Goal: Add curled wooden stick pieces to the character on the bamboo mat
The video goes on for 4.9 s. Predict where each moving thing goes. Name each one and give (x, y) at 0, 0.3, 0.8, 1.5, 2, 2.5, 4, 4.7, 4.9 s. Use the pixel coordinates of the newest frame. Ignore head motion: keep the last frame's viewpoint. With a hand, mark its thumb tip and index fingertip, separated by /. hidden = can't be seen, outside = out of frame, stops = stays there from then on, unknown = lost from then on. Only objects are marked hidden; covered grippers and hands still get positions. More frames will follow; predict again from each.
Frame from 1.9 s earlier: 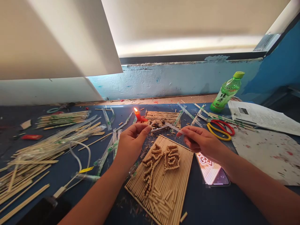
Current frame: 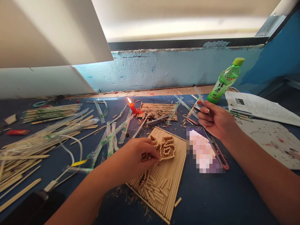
left hand: (158, 159)/(162, 165) (158, 160)/(162, 164) (159, 160)/(160, 164) (158, 161)/(160, 166) (156, 161)/(160, 165) (157, 161)/(159, 166) (157, 161)/(153, 164) (169, 188)/(163, 194) (172, 190)/(167, 193)

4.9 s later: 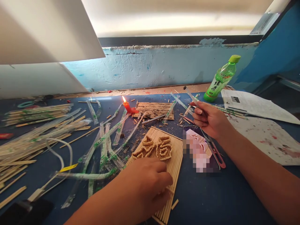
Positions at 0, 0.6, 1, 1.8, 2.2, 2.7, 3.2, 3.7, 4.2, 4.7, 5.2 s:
translucent hot glue stick: (193, 97) (179, 113) (180, 113) (181, 110) (182, 106) (182, 108) (179, 111) (176, 112) (172, 110) (132, 100) (130, 100)
short wooden stick piece: hidden hidden hidden (150, 166) (146, 157) (139, 129) (140, 125) (140, 127) (137, 123) (130, 119) (131, 120)
left hand: (168, 193)/(163, 196) (169, 190)/(168, 196) (168, 190)/(169, 194) (145, 168)/(147, 171) (144, 160)/(145, 162) (142, 128)/(139, 126) (141, 128)/(140, 128) (140, 129)/(140, 129) (137, 125)/(137, 124) (129, 120)/(129, 119) (131, 121)/(132, 121)
right hand: (197, 102)/(193, 105) (187, 116)/(183, 122) (189, 116)/(185, 122) (190, 113)/(188, 120) (189, 114)/(187, 120) (189, 112)/(186, 118) (185, 113)/(183, 119) (183, 117)/(179, 121) (181, 116)/(178, 114) (139, 102)/(137, 104) (137, 102)/(135, 105)

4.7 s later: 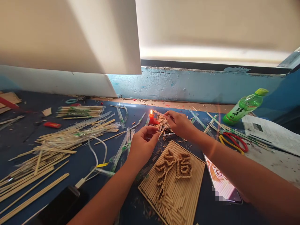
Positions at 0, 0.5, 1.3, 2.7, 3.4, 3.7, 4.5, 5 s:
translucent hot glue stick: (161, 114) (158, 114) (159, 115) (159, 115) (185, 130) (182, 138) (180, 139) (182, 137)
short wooden stick piece: (160, 132) (161, 133) (162, 134) (162, 133) (166, 132) (167, 132) (169, 135) (168, 135)
left hand: (160, 133)/(159, 131) (161, 134)/(160, 134) (163, 136)/(161, 133) (164, 137)/(161, 131) (166, 133)/(163, 132) (167, 134)/(164, 131) (168, 136)/(167, 134) (167, 135)/(165, 134)
right hand: (167, 118)/(164, 118) (164, 117)/(161, 118) (164, 118)/(162, 119) (164, 118)/(161, 118) (193, 133)/(189, 137) (191, 143)/(185, 144) (189, 145)/(184, 147) (191, 141)/(185, 147)

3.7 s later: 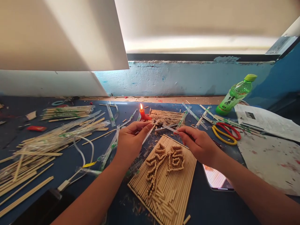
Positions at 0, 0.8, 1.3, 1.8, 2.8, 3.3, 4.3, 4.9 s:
translucent hot glue stick: (171, 129) (169, 131) (171, 129) (175, 127) (178, 121) stops
short wooden stick piece: (155, 124) (156, 127) (156, 128) (153, 126) (165, 168) (167, 169) stops
left hand: (154, 126)/(152, 124) (155, 129)/(154, 127) (154, 128)/(153, 127) (153, 125)/(152, 128) (162, 170)/(166, 175) (163, 170)/(168, 175) stops
right hand: (180, 134)/(175, 136) (178, 136)/(174, 139) (180, 131)/(175, 139) (181, 129)/(177, 134) (184, 128)/(183, 131) stops

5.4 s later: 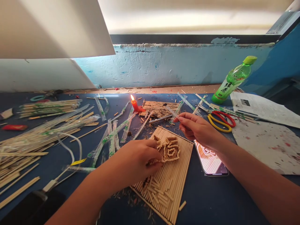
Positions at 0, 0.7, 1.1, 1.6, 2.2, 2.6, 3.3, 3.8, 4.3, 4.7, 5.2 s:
translucent hot glue stick: (172, 112) (172, 113) (172, 112) (173, 113) (174, 111) (176, 110) (175, 110) (176, 110) (177, 109) (176, 109) (169, 106)
short wooden stick piece: hidden hidden hidden hidden hidden hidden hidden hidden (160, 189) (161, 149) (144, 119)
left hand: (158, 162)/(161, 166) (159, 162)/(161, 168) (155, 187)/(154, 184) (154, 186)/(154, 186) (157, 189)/(156, 196) (160, 190)/(163, 195) (158, 143)/(156, 146) (161, 183)/(164, 180) (159, 189)/(162, 190) (160, 150)/(161, 152) (146, 122)/(146, 123)
right hand: (178, 118)/(176, 122) (178, 119)/(176, 122) (179, 118)/(177, 122) (179, 119)/(176, 123) (180, 118)/(178, 121) (182, 115)/(179, 121) (181, 117)/(179, 121) (183, 116)/(180, 120) (183, 114)/(180, 120) (183, 115)/(180, 120) (176, 112)/(173, 113)

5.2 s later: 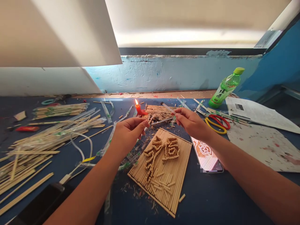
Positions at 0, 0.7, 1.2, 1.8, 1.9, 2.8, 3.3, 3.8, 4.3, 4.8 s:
translucent hot glue stick: (170, 109) (145, 103) (146, 103) (146, 103) (146, 103) (147, 104) (165, 123) (164, 126) (164, 126) (170, 119)
short wooden stick piece: (149, 121) (147, 121) (139, 119) (133, 115) (133, 115) (135, 115) (145, 117) (150, 118) stops
left hand: (150, 123)/(150, 124) (149, 126)/(149, 123) (142, 120)/(139, 117) (135, 115)/(133, 113) (136, 115)/(134, 114) (138, 115)/(136, 116) (144, 118)/(145, 117) (149, 120)/(148, 120) (150, 121)/(149, 120) (148, 119)/(148, 122)
right hand: (176, 114)/(173, 116) (150, 106)/(148, 106) (150, 105)/(149, 108) (151, 105)/(148, 109) (151, 105)/(149, 109) (151, 105)/(148, 110) (173, 127)/(169, 132) (172, 129)/(168, 135) (172, 129)/(167, 135) (177, 122)/(172, 128)

